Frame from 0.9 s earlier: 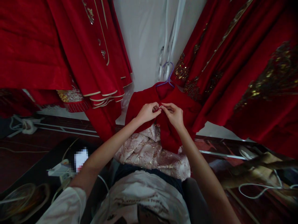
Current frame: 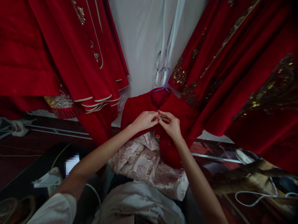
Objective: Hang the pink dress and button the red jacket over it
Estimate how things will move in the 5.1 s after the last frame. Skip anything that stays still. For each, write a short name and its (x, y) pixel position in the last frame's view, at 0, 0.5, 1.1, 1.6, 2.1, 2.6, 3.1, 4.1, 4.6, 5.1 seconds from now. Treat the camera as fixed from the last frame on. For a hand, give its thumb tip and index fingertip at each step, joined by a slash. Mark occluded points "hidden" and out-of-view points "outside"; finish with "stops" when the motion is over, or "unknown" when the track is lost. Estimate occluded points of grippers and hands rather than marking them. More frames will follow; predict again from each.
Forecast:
red jacket with flower buttons: (159, 123) (157, 122) (157, 126) (156, 126) (154, 125) (152, 124) (155, 119) (155, 124) (155, 130) (156, 130)
left hand: (157, 120)/(156, 121) (152, 129)/(155, 117) (128, 131)/(130, 128) (150, 146)/(150, 142) (139, 129)/(138, 125) (139, 126)/(137, 121) (136, 120)/(136, 120) (133, 130)/(132, 125) (128, 141)/(126, 134) (130, 140)/(129, 136)
right hand: (159, 118)/(158, 112) (159, 126)/(163, 115) (160, 138)/(161, 139) (164, 139)/(164, 134) (152, 137)/(154, 131) (152, 134)/(152, 129) (139, 122)/(141, 120) (147, 131)/(146, 129) (148, 150)/(149, 142) (148, 149)/(150, 145)

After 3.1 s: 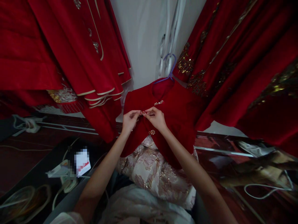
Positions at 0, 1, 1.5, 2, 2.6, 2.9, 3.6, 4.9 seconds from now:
red jacket with flower buttons: (161, 111) (160, 116) (160, 122) (161, 122) (160, 120) (161, 116) (161, 121) (161, 120)
left hand: (140, 112)/(141, 112) (137, 122)/(136, 117) (133, 133)/(131, 127) (135, 133)/(134, 128) (136, 132)/(134, 129) (137, 132)/(136, 130) (139, 132)/(139, 129) (138, 130)/(138, 127)
right hand: (144, 114)/(146, 113) (152, 123)/(151, 121) (154, 142)/(154, 135) (154, 141)/(155, 137) (153, 140)/(153, 135) (148, 131)/(147, 126) (143, 129)/(141, 128) (143, 127)/(141, 126)

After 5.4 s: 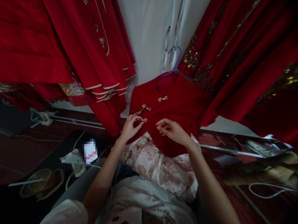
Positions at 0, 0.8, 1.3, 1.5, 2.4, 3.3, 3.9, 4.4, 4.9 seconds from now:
red jacket with flower buttons: (164, 113) (163, 113) (164, 112) (164, 112) (166, 113) (166, 114) (165, 117) (169, 90) (164, 92)
left hand: (142, 124)/(142, 120) (144, 122)/(144, 122) (143, 119)/(144, 119) (146, 111)/(147, 107) (162, 101)/(164, 98) (167, 99)/(165, 98) (157, 95)/(158, 90) (133, 91)/(133, 85) (137, 88)/(136, 90)
right hand: (157, 127)/(156, 126) (168, 121)/(167, 120) (172, 118)/(170, 117) (171, 120)/(170, 118) (173, 120)/(171, 119) (167, 126)/(166, 123) (160, 98)/(162, 96) (187, 91)/(197, 87) (200, 79)/(201, 91)

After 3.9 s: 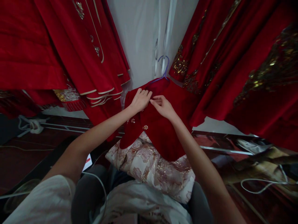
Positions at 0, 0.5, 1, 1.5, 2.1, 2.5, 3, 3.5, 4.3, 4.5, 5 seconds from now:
red jacket with flower buttons: (156, 118) (159, 93) (156, 95) (157, 99) (159, 104) stops
pink brocade dress: (151, 167) (151, 167) (151, 167) (151, 167) (150, 146) (151, 148) (152, 149) (153, 149) (153, 148) (152, 148) (151, 146)
purple hanger: (164, 77) (164, 77) (164, 77) (164, 77) (163, 84) stops
left hand: (149, 99)/(150, 94) (127, 95)/(127, 90) (131, 92)/(131, 94) unknown
right hand: (152, 101)/(154, 99) (176, 94)/(185, 90) (187, 83)/(189, 94) (187, 88)/(179, 96) (182, 93)/(181, 94) (202, 108)/(200, 108) (195, 116)/(193, 115) (192, 107)/(189, 107) (191, 109)/(189, 109) (191, 110)/(189, 110) (189, 111)/(187, 111)

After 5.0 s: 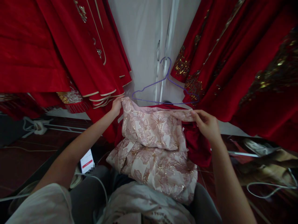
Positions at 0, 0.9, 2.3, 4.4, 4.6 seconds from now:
left hand: (122, 101)/(124, 96) (143, 93)/(144, 95) (148, 95)/(148, 96) (142, 90)/(144, 90) (142, 90)/(144, 90)

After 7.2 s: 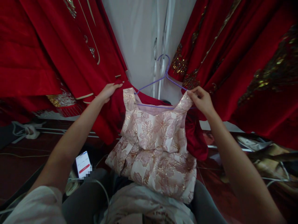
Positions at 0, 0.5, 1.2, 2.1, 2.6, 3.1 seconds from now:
red jacket with flower buttons: (150, 101) (148, 95) (156, 97) (161, 96) (159, 97) (160, 110)
left hand: (123, 86)/(124, 88) (154, 99)/(157, 97) (145, 102)/(143, 101) (145, 103)/(142, 104) (145, 103)/(144, 102) (155, 108)/(157, 107)
right hand: (189, 92)/(191, 95) (191, 93)/(191, 95) (177, 93)/(180, 95) (205, 105)/(203, 91) (168, 118)/(167, 109) (163, 117)/(164, 114)

